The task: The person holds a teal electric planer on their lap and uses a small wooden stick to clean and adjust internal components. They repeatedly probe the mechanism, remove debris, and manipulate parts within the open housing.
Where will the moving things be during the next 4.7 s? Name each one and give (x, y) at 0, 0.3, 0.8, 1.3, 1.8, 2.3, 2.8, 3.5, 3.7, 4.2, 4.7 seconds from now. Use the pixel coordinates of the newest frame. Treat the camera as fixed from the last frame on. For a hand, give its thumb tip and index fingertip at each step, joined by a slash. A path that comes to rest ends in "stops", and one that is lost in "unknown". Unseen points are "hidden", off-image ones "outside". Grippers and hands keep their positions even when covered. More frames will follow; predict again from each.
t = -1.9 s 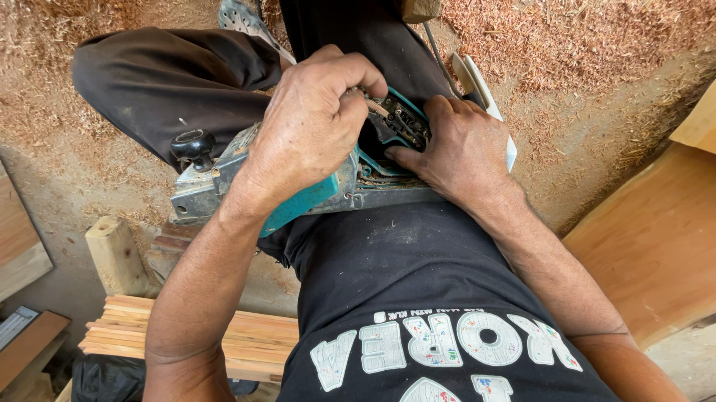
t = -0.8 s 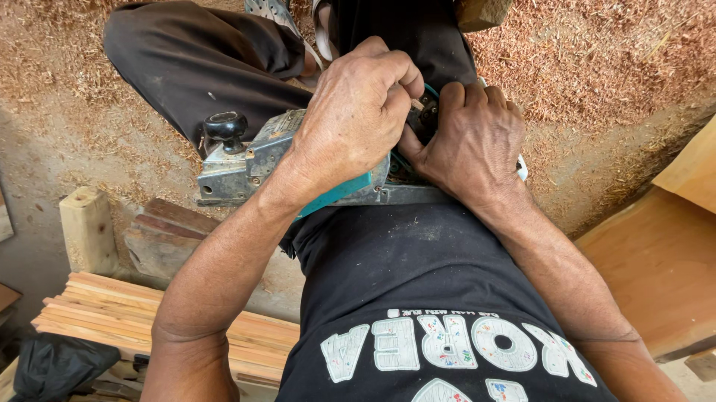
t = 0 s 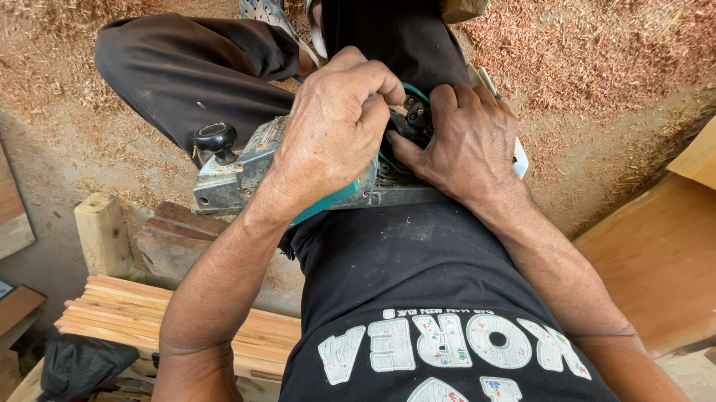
teal electric planer: (364, 173) (366, 173) (364, 175) (366, 174) (368, 178) (370, 181) (370, 180) (342, 137) (346, 136) (349, 139) (360, 134)
small wooden stick: (398, 109) (399, 108) (397, 110) (395, 116) (391, 123) (391, 131) (390, 137) (405, 182) (407, 183) (408, 177) (409, 177)
left hand: (377, 93)/(394, 99) (374, 94)/(394, 97) (374, 95)/(394, 99) (373, 101)/(390, 106) (368, 108)/(388, 114) (367, 117)/(387, 120) (365, 126)/(383, 127) (366, 184)/(391, 177) (370, 186)/(396, 177) stops
right hand: (394, 139)/(440, 114) (399, 144)/(448, 113) (397, 138)/(444, 114) (392, 151)/(441, 117) (396, 149)/(443, 124) (398, 148)/(442, 126) (395, 156)/(442, 129) (406, 171)/(457, 156) (406, 171)/(456, 158) (409, 174)/(455, 148) (435, 163)/(461, 145)

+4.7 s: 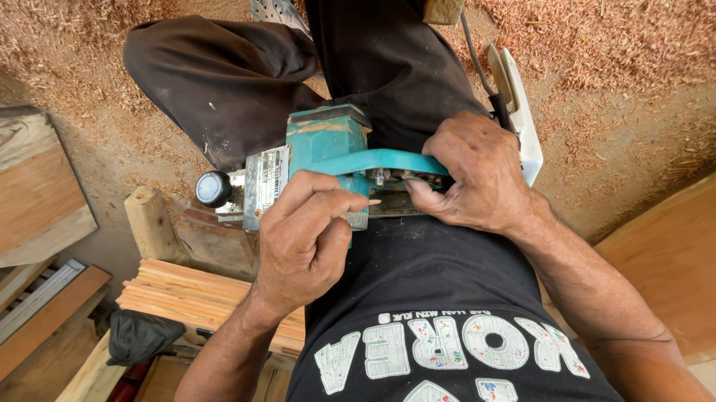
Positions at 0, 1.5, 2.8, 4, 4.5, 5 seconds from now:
teal electric planer: (333, 156) (337, 173) (339, 187) (310, 201) (308, 203) (319, 211)
small wooden stick: (373, 202) (330, 190) (338, 162) (310, 173) (312, 177) (315, 180)
left hand: (335, 211)/(359, 201) (294, 197)/(318, 190) (300, 166)/(324, 160) (288, 170)/(301, 163) (290, 182)/(299, 180) (294, 180)/(307, 171)
right hand: (410, 180)/(434, 163) (384, 193)/(411, 167) (410, 166)/(413, 159) (429, 113)/(412, 108) unknown

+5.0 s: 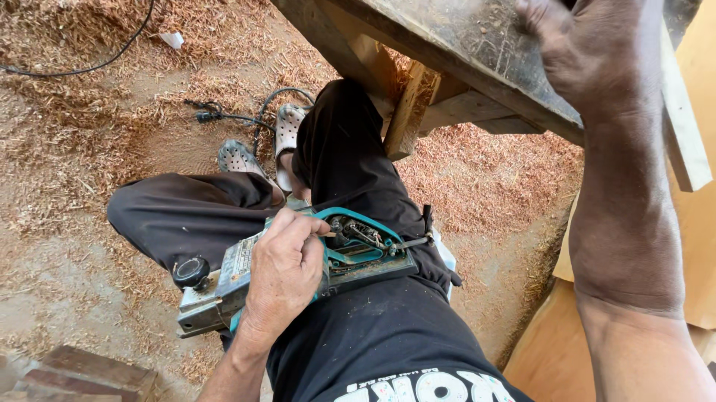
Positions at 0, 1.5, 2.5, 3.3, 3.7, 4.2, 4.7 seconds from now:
teal electric planer: (327, 259) (317, 251) (329, 252) (334, 260) (333, 262) (333, 262) (312, 249)
small wooden stick: (327, 234) (353, 269) (348, 256) (344, 238) (341, 235) (344, 227) hidden
left hand: (311, 234)/(322, 228) (326, 280)/(345, 265) (321, 261)/(340, 253) (318, 237)/(335, 232) (318, 234)/(335, 229) (322, 222)/(339, 219) (380, 254)/(381, 238)
right hand: outside/(533, 2) (363, 243)/(350, 265) (352, 232)/(342, 256) (351, 217)/(343, 250) (354, 211)/(337, 246) (348, 206)/(340, 244) (345, 199)/(332, 232)

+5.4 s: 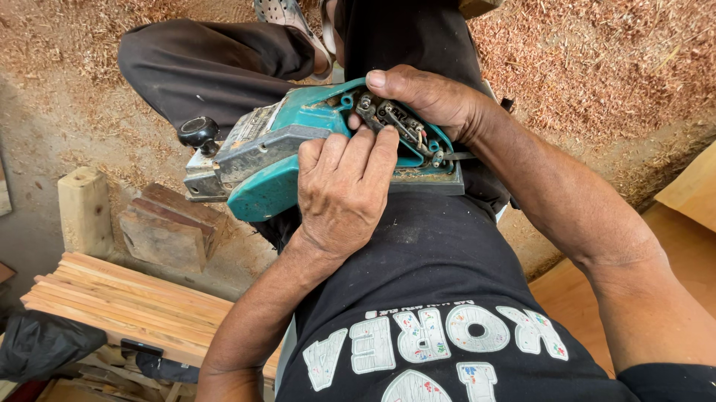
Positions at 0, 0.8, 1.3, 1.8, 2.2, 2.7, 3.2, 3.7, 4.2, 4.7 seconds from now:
teal electric planer: (319, 132) (347, 143) (306, 110) (311, 123) (316, 125) (320, 126) (324, 126) (326, 124) (332, 134) (325, 131)
small wooden stick: hidden (339, 106) (386, 121) (399, 132) (396, 127) stops
left hand: (387, 145)/(389, 124) (321, 123)/(323, 102) (381, 132)/(374, 117) (401, 139)/(385, 143) (407, 137)/(389, 139) (407, 136)/(393, 137) (410, 136)/(397, 146) (413, 131)/(397, 142) (400, 134)/(395, 143) (396, 134)/(393, 140)
right hand: (363, 75)/(350, 118) (375, 73)/(359, 121) (371, 67)/(374, 126) (371, 67)/(360, 120) (369, 67)/(354, 122) (363, 65)/(348, 115) (368, 64)/(352, 117) (368, 61)/(354, 118) (367, 62)/(350, 113) (365, 64)/(347, 112)

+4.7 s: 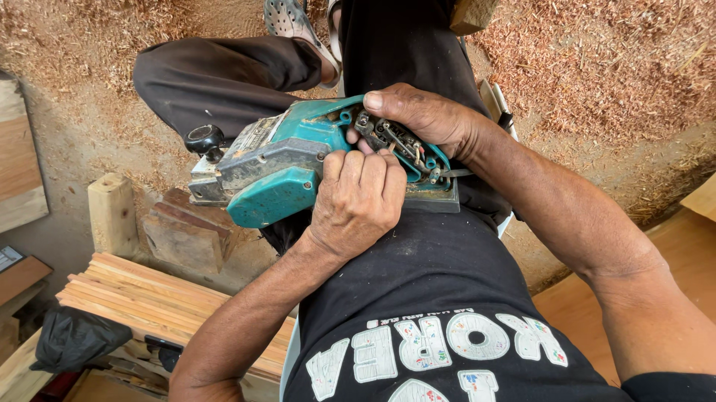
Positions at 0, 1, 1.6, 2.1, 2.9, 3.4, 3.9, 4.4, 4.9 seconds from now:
teal electric planer: (315, 154) (317, 152) (300, 157) (308, 156) stops
left hand: (386, 155)/(383, 161) (387, 147)/(384, 154) (389, 154)/(384, 146) (394, 142)/(387, 139) (389, 143)/(387, 134) (395, 138)/(386, 129) (391, 137)/(386, 130) stops
right hand: (351, 91)/(338, 135) (351, 89)/(336, 136) (354, 76)/(347, 130) stops

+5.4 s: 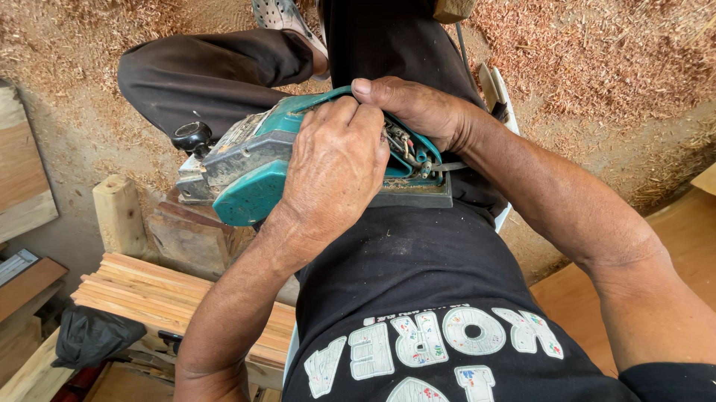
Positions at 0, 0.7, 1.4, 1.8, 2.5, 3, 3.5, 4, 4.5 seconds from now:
teal electric planer: (289, 154) (288, 153) (286, 155) (281, 153) (266, 153) (256, 152) (244, 142) stops
small wooden stick: hidden hidden hidden (374, 125) (364, 124) (355, 117) (331, 103) (316, 105) (313, 104)
left hand: (380, 135)/(375, 126) (379, 136)/(374, 125) (378, 130)/(373, 120) (371, 136)/(364, 132) (365, 142)/(355, 129) (347, 138)/(340, 123) (326, 122)/(317, 107) (314, 120)/(304, 106) (311, 119)/(301, 106)
right hand: (333, 67)/(323, 131) (330, 67)/(319, 126) (333, 67)/(322, 127) (331, 72)/(324, 124) (334, 73)/(332, 125) (340, 67)/(333, 123) (337, 46)/(326, 102) (333, 52)/(325, 103) (334, 57)/(329, 104)

